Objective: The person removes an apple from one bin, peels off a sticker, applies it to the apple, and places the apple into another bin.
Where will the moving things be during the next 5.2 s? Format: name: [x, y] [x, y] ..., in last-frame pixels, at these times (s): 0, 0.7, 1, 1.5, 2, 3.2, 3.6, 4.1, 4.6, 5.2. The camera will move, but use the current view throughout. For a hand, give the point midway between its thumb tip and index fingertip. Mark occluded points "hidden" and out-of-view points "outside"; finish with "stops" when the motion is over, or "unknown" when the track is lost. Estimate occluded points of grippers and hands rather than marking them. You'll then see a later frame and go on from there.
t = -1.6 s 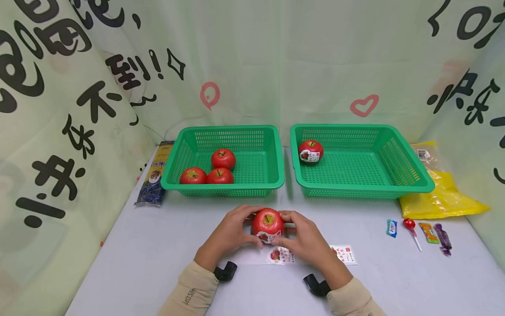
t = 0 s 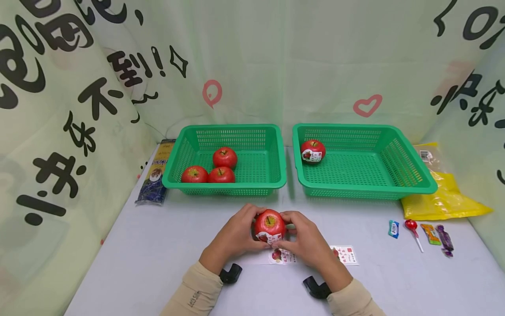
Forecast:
red apple: [270, 226] [279, 230] [290, 226] [351, 173] [341, 137] [338, 155] stops
left hand: [275, 226] [278, 228] [287, 226] [311, 180] [317, 172] [315, 172] [312, 176] [268, 204] [192, 179] [189, 180]
right hand: [282, 229] [281, 226] [289, 219] [345, 166] [343, 131] [341, 145] [327, 140] [306, 200] [293, 214] [254, 162]

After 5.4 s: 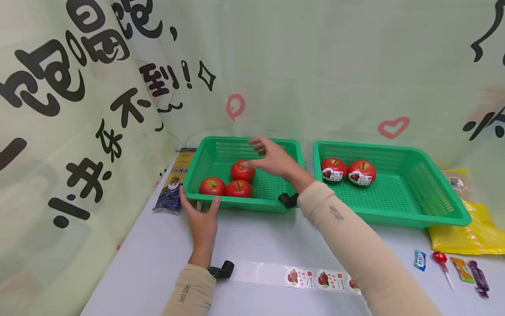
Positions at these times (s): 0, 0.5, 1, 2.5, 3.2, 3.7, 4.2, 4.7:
red apple: [243, 172] [242, 171] [254, 158] [297, 233] stops
fruit label sticker: [300, 277] [300, 277] [300, 277] [300, 277] [300, 277] [300, 277] [291, 286] [321, 267]
left hand: [208, 190] [208, 191] [208, 190] [256, 211] [275, 253] stops
right hand: [253, 156] [244, 168] [254, 158] [301, 223] [298, 254] [285, 282] [291, 284] [318, 260]

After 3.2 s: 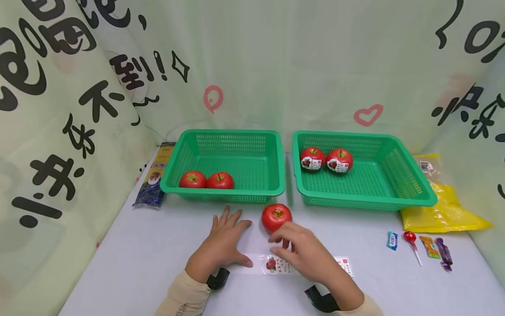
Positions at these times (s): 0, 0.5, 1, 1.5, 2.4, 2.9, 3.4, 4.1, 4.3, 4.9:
fruit label sticker: [278, 265] [278, 265] [270, 270] [296, 249] [282, 244] [277, 237] [280, 235] [281, 230] [281, 230] [280, 236]
left hand: [257, 241] [253, 241] [253, 241] [254, 241] [275, 243] [276, 238] [275, 233] [275, 230] [275, 228] [276, 222]
right hand: [277, 240] [267, 267] [272, 269] [296, 245] [281, 242] [288, 234] [291, 233] [292, 227] stops

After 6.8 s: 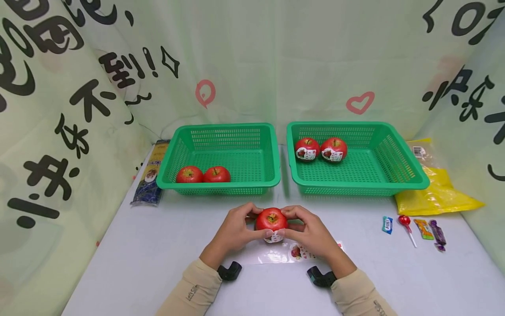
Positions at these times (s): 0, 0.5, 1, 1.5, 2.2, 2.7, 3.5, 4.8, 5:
red apple: [271, 225] [271, 224] [271, 225] [271, 225] [272, 225] [273, 226] [295, 222] [368, 144] [363, 150]
fruit label sticker: [273, 236] [273, 236] [273, 234] [273, 234] [274, 235] [275, 235] [297, 234] [364, 149] [361, 156]
left hand: [275, 222] [275, 221] [274, 226] [273, 226] [274, 226] [272, 223] [284, 217] [310, 171] [311, 171]
right hand: [286, 223] [285, 224] [284, 227] [282, 228] [284, 226] [282, 222] [294, 217] [368, 141] [365, 147]

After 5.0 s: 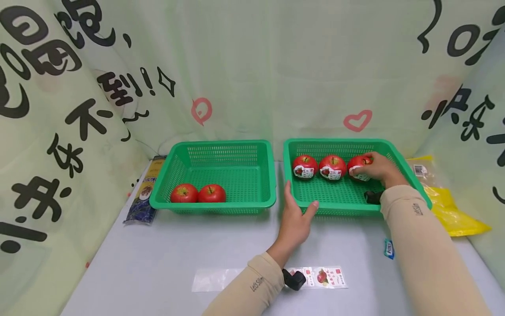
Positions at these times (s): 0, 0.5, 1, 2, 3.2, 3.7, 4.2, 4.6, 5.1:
red apple: [211, 195] [211, 195] [211, 195] [211, 195] [212, 190] [218, 180] [276, 224] [285, 233] [280, 233]
left hand: [307, 188] [307, 190] [276, 210] [180, 194] [181, 193] [180, 193] [173, 195] [206, 211] [251, 244]
right hand: [364, 163] [361, 153] [332, 159] [274, 223] [215, 188] [220, 178] [274, 218] [285, 228] [280, 222]

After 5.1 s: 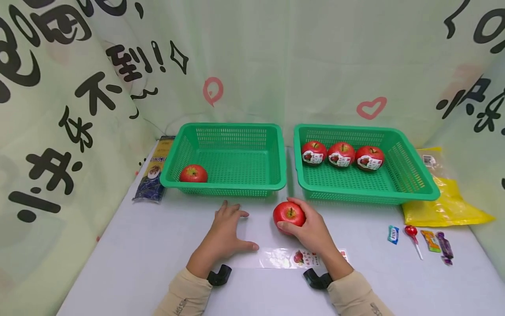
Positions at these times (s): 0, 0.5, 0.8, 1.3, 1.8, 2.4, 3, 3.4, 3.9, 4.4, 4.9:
fruit label sticker: [305, 258] [305, 258] [305, 258] [305, 258] [297, 264] [310, 253] [315, 241] [293, 254] [286, 242] [292, 236] [290, 235]
right hand: [290, 208] [286, 208] [297, 207] [291, 257] [295, 260] [305, 241] [303, 228] [288, 245] [293, 239] [298, 231] [298, 229]

